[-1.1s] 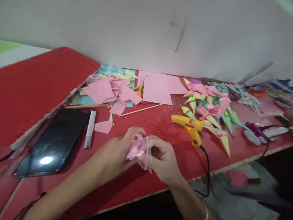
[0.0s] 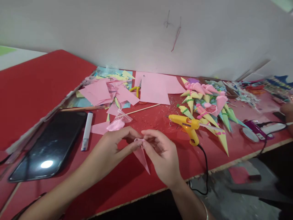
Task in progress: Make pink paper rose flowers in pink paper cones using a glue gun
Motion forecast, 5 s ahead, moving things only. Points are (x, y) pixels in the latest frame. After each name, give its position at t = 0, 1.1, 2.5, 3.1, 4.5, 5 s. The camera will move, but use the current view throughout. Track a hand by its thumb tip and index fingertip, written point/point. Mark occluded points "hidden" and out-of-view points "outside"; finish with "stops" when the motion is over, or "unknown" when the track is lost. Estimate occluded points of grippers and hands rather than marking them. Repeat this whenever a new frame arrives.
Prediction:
small piece of pink clay: (140, 141) (138, 144) (152, 141) hidden (151, 138) hidden
left hand: (142, 141)/(142, 144) (142, 142)/(141, 149) (125, 131)/(115, 142) (135, 133)/(138, 125) (120, 121)/(117, 130) (117, 122)/(117, 122)
right hand: (144, 143)/(140, 134) (141, 148)/(132, 133) (153, 136)/(151, 143) (149, 138)/(147, 136) (150, 138)/(148, 139) (147, 141)/(143, 142)

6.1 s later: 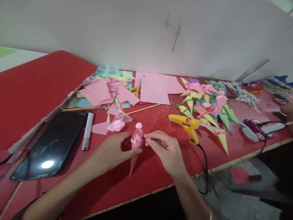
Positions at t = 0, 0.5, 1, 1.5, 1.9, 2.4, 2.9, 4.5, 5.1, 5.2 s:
pink paper cone with swirl top: (136, 145) (139, 143) (143, 146) (143, 148) (142, 147) (141, 148) (142, 148) (140, 154) (129, 136) (129, 136)
small piece of pink clay: (147, 139) (141, 143) (142, 142) (144, 141) (144, 142) hidden hidden hidden (148, 136) (153, 134)
left hand: (141, 148)/(137, 142) (143, 147)/(142, 144) (147, 150)/(150, 140) (149, 148)/(152, 139) (147, 147)/(151, 137) (147, 147)/(149, 137) (147, 147)/(149, 141) (135, 152)/(149, 143) (128, 133)/(136, 127) unknown
right hand: (148, 141)/(143, 139) (140, 144)/(137, 143) (144, 142)/(142, 140) (145, 141)/(141, 136) (146, 141)/(139, 138) (144, 143)/(145, 129) (144, 145)/(144, 132) (144, 139)/(134, 140) (149, 137)/(147, 137) (153, 136)/(150, 134)

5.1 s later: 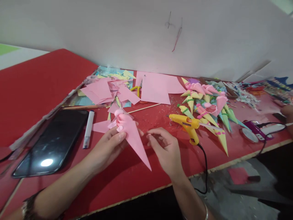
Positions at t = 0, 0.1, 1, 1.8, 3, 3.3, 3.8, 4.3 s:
pink paper cone with swirl top: (131, 134) (130, 134) (127, 136) (133, 145) (129, 146) stops
small piece of pink clay: (149, 135) (154, 133) (153, 132) (149, 136) (138, 139) (137, 139) (137, 140) hidden
right hand: (150, 136)/(148, 135) (154, 135)/(150, 133) (153, 134)/(152, 133) (148, 138)/(147, 136) (138, 142)/(133, 137) stops

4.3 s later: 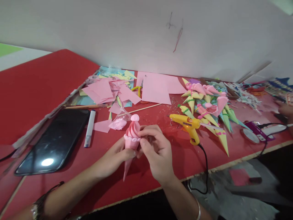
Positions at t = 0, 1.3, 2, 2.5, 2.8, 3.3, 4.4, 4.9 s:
clear bag of pink clay: (120, 122) (120, 122) (120, 122) (120, 122) (121, 115) (134, 124) (147, 129) (144, 136)
pink paper cone with swirl top: (131, 144) (132, 144) (135, 137) (141, 131) (138, 133) stops
left hand: (135, 153)/(136, 151) (133, 151)/(138, 148) (143, 138)/(138, 121) (138, 137)/(134, 117) (126, 120)/(120, 104) (134, 130)/(136, 114) (142, 133)/(141, 118) (141, 137)/(143, 130)
right hand: (140, 141)/(136, 136) (144, 142)/(143, 131) (146, 144)/(149, 121) (147, 144)/(153, 120) (148, 144)/(151, 122) (150, 139)/(150, 124) (162, 130)/(153, 127) (149, 140)/(145, 133)

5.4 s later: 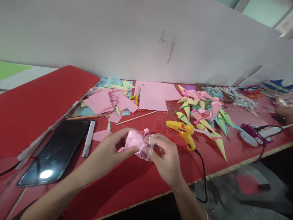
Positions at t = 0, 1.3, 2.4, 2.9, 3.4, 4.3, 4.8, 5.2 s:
clear bag of pink clay: (139, 145) (118, 122) stops
pink paper cone with swirl top: (142, 135) (142, 135) (127, 133) (132, 140) (137, 146) stops
small piece of pink clay: hidden (154, 137) (157, 135) (154, 136) (147, 140) (143, 142) stops
left hand: (138, 145)/(140, 141) (122, 128)/(121, 119) (137, 135)/(129, 140) (132, 134)/(141, 146) (139, 141)/(141, 160) (139, 142)/(137, 163) stops
right hand: (144, 149)/(140, 145) (156, 136)/(151, 141) (156, 137)/(154, 133) (153, 139)/(151, 134) (146, 142)/(144, 139) (146, 142)/(142, 138) (144, 142)/(141, 140) (143, 143)/(141, 141)

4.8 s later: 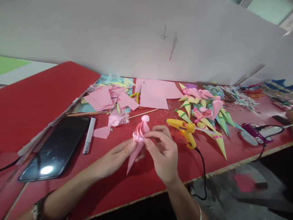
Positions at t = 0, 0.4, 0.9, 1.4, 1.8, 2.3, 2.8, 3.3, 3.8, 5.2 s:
clear bag of pink clay: (118, 119) (118, 119) (118, 119) (118, 119) (120, 120) (135, 127) (138, 139) (139, 146) (132, 152) (131, 156)
pink paper cone with swirl top: (138, 143) (138, 143) (136, 137) (131, 134) (130, 139) stops
left hand: (140, 141)/(137, 160) (140, 139)/(138, 161) (140, 137)/(140, 149) (133, 135)/(125, 128) (120, 122)/(116, 111) (125, 128)/(130, 126) (127, 142)/(135, 146) (135, 146)/(141, 141) (143, 166)/(144, 135) (147, 166)/(150, 136)
right hand: (145, 140)/(142, 137) (144, 140)/(142, 138) (160, 135)/(154, 135) (162, 137)/(157, 139) (157, 141)/(151, 144) (150, 139)/(149, 131) (149, 138)/(149, 133) (144, 144)/(147, 135) (139, 147)/(138, 142) (137, 152)/(133, 156)

